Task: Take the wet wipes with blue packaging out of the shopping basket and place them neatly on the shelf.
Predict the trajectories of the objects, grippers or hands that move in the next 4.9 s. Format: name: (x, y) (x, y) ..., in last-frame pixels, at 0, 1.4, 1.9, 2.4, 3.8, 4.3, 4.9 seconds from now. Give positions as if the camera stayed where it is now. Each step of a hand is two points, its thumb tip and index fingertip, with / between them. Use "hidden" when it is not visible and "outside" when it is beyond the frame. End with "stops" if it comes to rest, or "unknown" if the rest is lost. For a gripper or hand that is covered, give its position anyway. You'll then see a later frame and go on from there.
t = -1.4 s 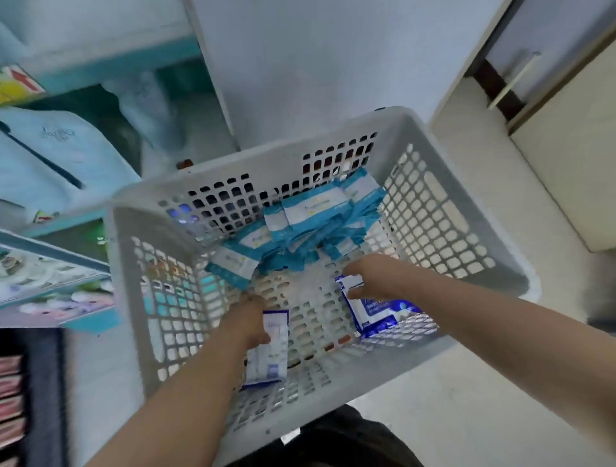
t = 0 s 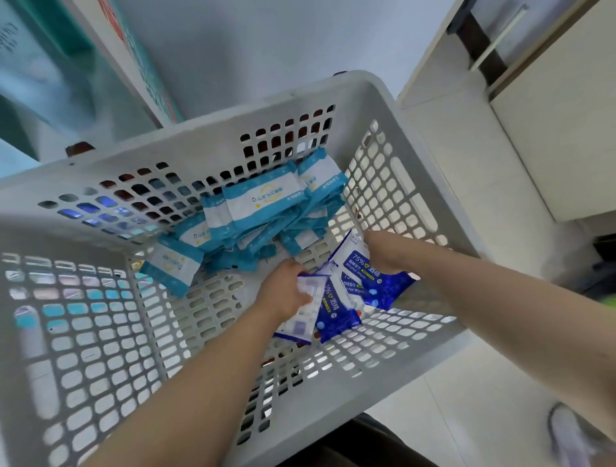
blue and white wet wipe packs: (310, 307) (57, 352) hidden hidden hidden hidden hidden
blue and white wet wipe packs: (369, 272) (219, 256) hidden hidden hidden hidden hidden
left hand: (312, 298)/(306, 276) (45, 339)/(17, 334) unknown
right hand: (383, 252)/(376, 247) (205, 244)/(195, 237) unknown

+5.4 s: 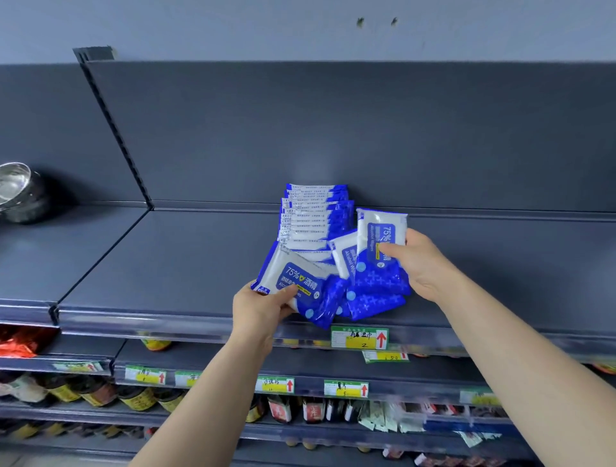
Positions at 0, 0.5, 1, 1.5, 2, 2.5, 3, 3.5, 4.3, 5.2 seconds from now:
blue and white wet wipe packs: (300, 284) (307, 275) (296, 277) (293, 276) (288, 275) hidden hidden hidden hidden hidden
blue and white wet wipe packs: (378, 263) (370, 272) (344, 267) (352, 267) (329, 288) (317, 274) (313, 293) stops
left hand: (296, 285)/(285, 280) (283, 277)/(291, 276) (292, 278)/(291, 278) (299, 283)/(283, 284) (309, 295)/(293, 285) (299, 282)/(282, 258) (305, 301)/(288, 267) (306, 294)/(293, 247) (293, 245)/(298, 236) (286, 245)/(279, 238)
right hand: (376, 243)/(376, 239) (363, 257)/(368, 246) (341, 259)/(340, 245) (356, 264)/(355, 244) (314, 289)/(313, 249) (328, 282)/(345, 226) (327, 294)/(335, 246) (323, 289)/(316, 247) (321, 249)/(337, 232) (318, 258)/(348, 233)

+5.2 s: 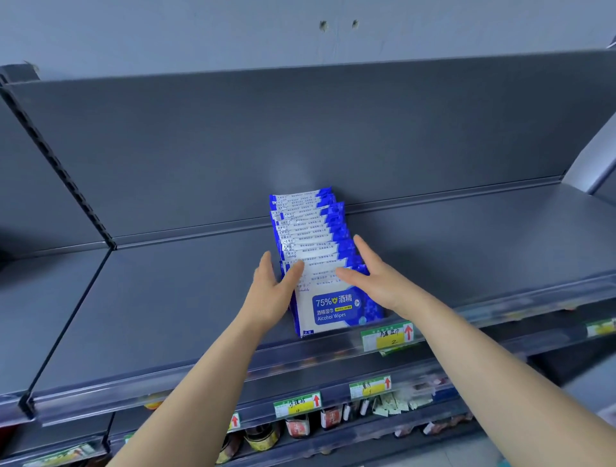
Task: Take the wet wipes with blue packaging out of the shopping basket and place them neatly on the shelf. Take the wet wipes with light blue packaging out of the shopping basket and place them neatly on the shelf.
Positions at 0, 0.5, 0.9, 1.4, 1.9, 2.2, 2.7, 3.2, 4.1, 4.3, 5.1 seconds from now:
left hand: (301, 261)/(284, 255) (278, 220)/(284, 229) (278, 221)/(281, 233) (287, 204)/(286, 210) (301, 215)/(293, 203) (329, 303)/(307, 248) (324, 310)/(304, 256) (320, 315)/(305, 257) outside unknown
right hand: (336, 268)/(353, 236) (346, 213)/(344, 223) (340, 216)/(335, 227) (318, 197)/(315, 203) (331, 213)/(341, 198) (330, 267)/(336, 238) (334, 264)/(343, 242) (338, 308)/(344, 252) unknown

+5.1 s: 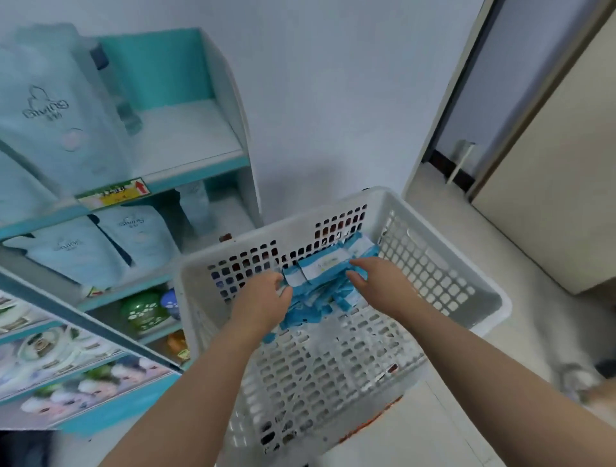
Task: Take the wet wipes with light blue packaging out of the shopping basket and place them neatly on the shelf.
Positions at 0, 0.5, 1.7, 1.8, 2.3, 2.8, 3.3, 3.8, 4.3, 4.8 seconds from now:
light blue wet wipe packs: (300, 276) (297, 273) (304, 282) (284, 285) (267, 305) (273, 305) (304, 285) (292, 261) outside hidden
light blue wet wipe packs: (327, 268) (327, 268) (327, 268) (327, 268) (309, 279) (312, 279) (349, 256) (333, 215) outside hidden
left hand: (290, 284)/(286, 286) (302, 279)/(296, 274) (302, 295)/(279, 293) (282, 299)/(261, 301) (261, 316)/(240, 319) (269, 317)/(251, 320) (298, 296)/(282, 295) (285, 275)/(271, 273) outside unknown
right hand: (349, 269)/(350, 257) (334, 268)/(328, 250) (333, 274)/(332, 271) (338, 261)/(338, 252) (319, 285)/(317, 261) (317, 284)/(311, 262) (354, 253)/(357, 249) (336, 214)/(334, 208) outside unknown

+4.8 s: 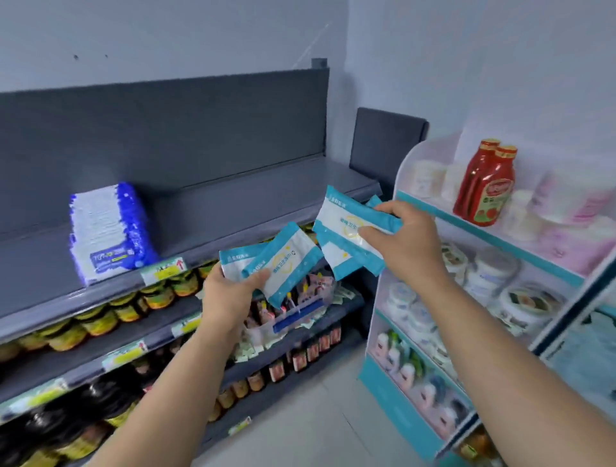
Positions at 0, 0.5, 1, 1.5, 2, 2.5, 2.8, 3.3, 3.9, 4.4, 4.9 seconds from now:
light blue wet wipe packs: (279, 264) (235, 195) (211, 179) (204, 177) (207, 172) (205, 179) (203, 176) (209, 185) (208, 175) (203, 168) (200, 165)
light blue wet wipe packs: (352, 232) (281, 167) (239, 172) (233, 166) (234, 169) (236, 171) (234, 174) (236, 167) (223, 184) (210, 179) (204, 175)
left hand: (268, 266)/(251, 258) (232, 201)/(221, 196) (207, 180)/(210, 179) (201, 187)/(198, 182) (211, 183)/(200, 183) (195, 180)/(191, 182) (205, 186)/(199, 179) (210, 190)/(199, 182) (211, 188)/(196, 183) (202, 190)/(186, 181) (202, 192)/(186, 186)
right hand: (363, 227)/(368, 210) (288, 167)/(288, 160) (244, 175)/(245, 174) (239, 169)/(240, 167) (238, 174)/(235, 174) (240, 178)/(239, 177) (240, 180)/(239, 180) (245, 173)/(242, 167) (227, 187)/(228, 178) (214, 179)/(223, 177) (213, 184)/(221, 170)

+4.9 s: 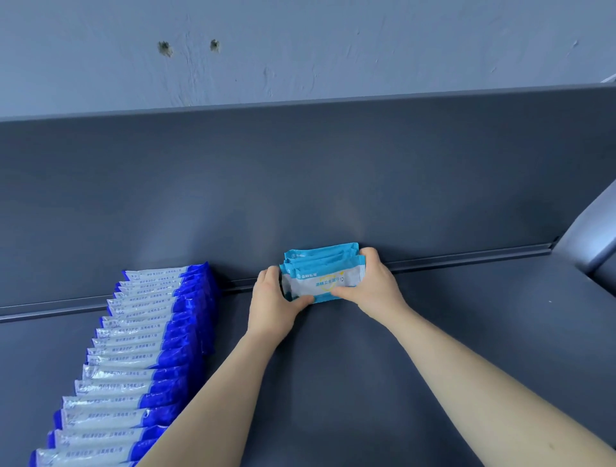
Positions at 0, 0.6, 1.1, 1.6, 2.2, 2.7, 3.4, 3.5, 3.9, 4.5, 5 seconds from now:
light blue wet wipe packs: (322, 260) (325, 261) (327, 276) hidden hidden hidden hidden hidden hidden hidden hidden
light blue wet wipe packs: (324, 280) (328, 280) (330, 298) hidden hidden hidden hidden hidden hidden hidden hidden
left hand: (312, 298)/(289, 283) (302, 289)/(288, 283) (394, 360)/(387, 345) unknown
right hand: (334, 289)/(354, 260) (341, 289)/(354, 270) (440, 357)/(450, 320) unknown

